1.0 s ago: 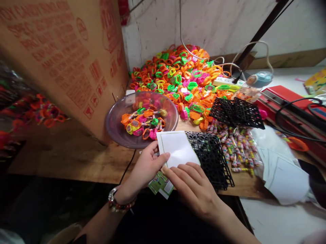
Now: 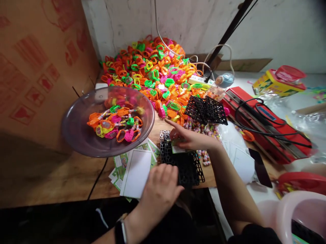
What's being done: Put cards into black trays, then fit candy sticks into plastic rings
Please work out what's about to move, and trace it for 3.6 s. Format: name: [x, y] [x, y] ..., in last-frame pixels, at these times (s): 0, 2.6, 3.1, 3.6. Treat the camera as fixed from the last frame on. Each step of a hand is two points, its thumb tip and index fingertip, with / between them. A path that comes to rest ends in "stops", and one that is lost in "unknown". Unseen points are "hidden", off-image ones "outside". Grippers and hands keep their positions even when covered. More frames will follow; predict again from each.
stack of black lattice trays: [183, 161] [180, 161] [175, 159] [178, 160]
left hand: [179, 184]/[174, 167] [170, 167]/[162, 150] [169, 168]/[159, 150] [169, 167]/[158, 149]
right hand: [177, 145]/[165, 120] [192, 157]/[191, 147] [185, 163]/[193, 147] [187, 168]/[192, 154]

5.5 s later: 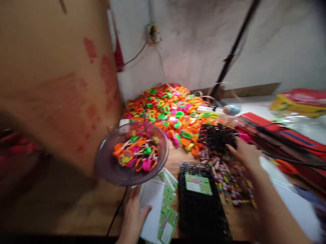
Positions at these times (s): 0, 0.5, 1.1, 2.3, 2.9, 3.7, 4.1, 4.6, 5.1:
white sticker backing sheet: [152, 209] [151, 215] [154, 215] hidden hidden hidden hidden hidden hidden
black lattice tray: hidden [219, 141] [206, 198] [204, 193] stops
white sticker backing sheet: hidden hidden hidden [160, 228] [165, 225] [177, 241] [175, 236] [154, 209] [149, 212]
green label card: hidden hidden hidden [168, 199] [175, 222] [183, 232] [178, 212] [234, 184] [208, 195]
green label card: hidden hidden hidden [162, 227] hidden hidden hidden [154, 213] [151, 210]
green label card: hidden hidden hidden outside hidden hidden hidden hidden [144, 230]
left hand: [145, 202]/[141, 186] [142, 209]/[140, 189] [145, 215]/[137, 194] [150, 219]/[152, 207] [162, 237]/[174, 223] outside/[181, 236] outside/[167, 232] [164, 209]/[160, 196] [196, 195]/[195, 190]

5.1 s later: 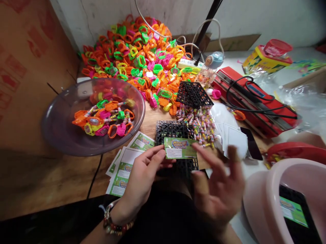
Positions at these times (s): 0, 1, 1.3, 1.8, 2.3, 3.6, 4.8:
white sticker backing sheet: [125, 173] [125, 173] [125, 173] [125, 173] hidden [117, 189] [133, 184]
green label card: [180, 148] [179, 140] [175, 141] [174, 140] [174, 140] hidden hidden
black lattice tray: [195, 95] [195, 95] [195, 95] [195, 95] [188, 95] [177, 151] [177, 151]
green label card: [126, 171] [126, 171] [126, 171] [126, 171] hidden [123, 181] [121, 205]
green label card: [121, 187] [121, 187] [121, 187] [121, 187] hidden [118, 214] hidden
left hand: [168, 151]/[168, 146] [178, 156]/[169, 138] [174, 157]/[170, 139] [174, 159]/[169, 139] unknown
right hand: [192, 168]/[227, 144] [187, 137]/[204, 121] [181, 141]/[200, 122] [188, 142]/[202, 128] [194, 108]/[201, 87] [138, 213]/[115, 208] [131, 228]/[105, 222]

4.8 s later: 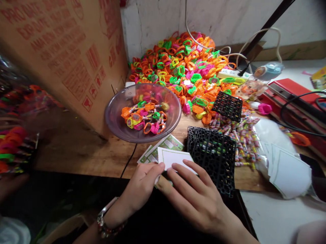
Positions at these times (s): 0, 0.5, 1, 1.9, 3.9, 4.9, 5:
white sticker backing sheet: [174, 166] [180, 164] [159, 172] [164, 158] [153, 167] [188, 147] [186, 146]
green label card: [162, 180] [167, 178] [307, 196] [213, 139] hidden hidden hidden
black lattice tray: [227, 106] [227, 106] [227, 106] [227, 106] [211, 153] [220, 153] [220, 153]
green label card: hidden hidden [159, 186] [165, 169] [158, 175] [194, 162] [202, 159]
left hand: [165, 162]/[161, 182] [168, 161]/[167, 182] [154, 151]/[152, 166] [218, 171]/[210, 150] [147, 160]/[148, 151] [180, 151]/[173, 140] [179, 150]/[172, 141]
right hand: [176, 196]/[157, 183] [178, 190]/[164, 179] outside [208, 140]/[205, 110] [214, 197]/[205, 179] [188, 181]/[175, 175] [188, 184]/[174, 177]

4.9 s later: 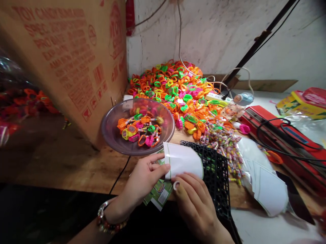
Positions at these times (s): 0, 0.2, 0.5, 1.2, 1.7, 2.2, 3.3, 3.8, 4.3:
white sticker backing sheet: [182, 163] [181, 162] [190, 164] [189, 163] [190, 169] [153, 181] [164, 166] stops
green label card: [188, 178] [195, 175] [212, 168] [206, 178] [208, 185] [263, 170] [214, 161] [214, 160] [217, 163]
left hand: [175, 166]/[169, 155] [174, 165]/[167, 156] [182, 170]/[182, 163] [182, 170]/[180, 166] [181, 173]/[184, 166] [146, 174]/[144, 170] [208, 180]/[205, 162] [210, 184]/[203, 161] [199, 173]/[195, 151]
right hand: [183, 198]/[170, 191] [183, 200]/[169, 193] [183, 204]/[174, 201] [180, 210]/[174, 204] [184, 216]/[178, 216] [276, 164]/[273, 131] [206, 156]/[196, 128] [208, 160]/[230, 138] [220, 176]/[242, 159]

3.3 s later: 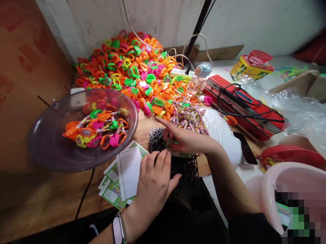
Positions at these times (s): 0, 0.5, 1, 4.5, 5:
stack of black lattice trays: [177, 164] [177, 164] [177, 164] [173, 168] [240, 201]
black lattice tray: [176, 157] [176, 157] [176, 157] [173, 162] [246, 213]
green label card: [179, 149] [178, 149] [181, 151] [173, 150] [244, 201]
left hand: [176, 170]/[170, 153] [179, 173]/[171, 150] [166, 167]/[159, 144] [166, 173]/[151, 146] unknown
right hand: [172, 146]/[156, 118] [172, 152]/[185, 125] [185, 163]/[202, 141] [185, 166]/[177, 153] unknown

